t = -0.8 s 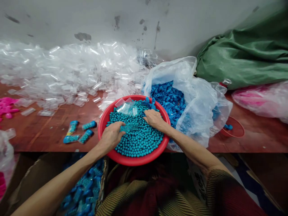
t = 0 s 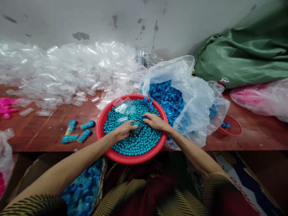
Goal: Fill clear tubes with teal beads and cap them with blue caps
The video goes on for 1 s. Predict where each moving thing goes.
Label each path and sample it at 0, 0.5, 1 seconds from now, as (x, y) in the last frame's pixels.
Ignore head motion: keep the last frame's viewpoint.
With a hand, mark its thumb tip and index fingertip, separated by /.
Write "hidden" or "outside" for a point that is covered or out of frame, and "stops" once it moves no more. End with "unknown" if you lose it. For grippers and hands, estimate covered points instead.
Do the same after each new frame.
blue cap: (144, 118) (139, 120) (137, 120)
right hand: (144, 119)/(141, 117) (141, 121)/(136, 118) (140, 123)/(135, 117)

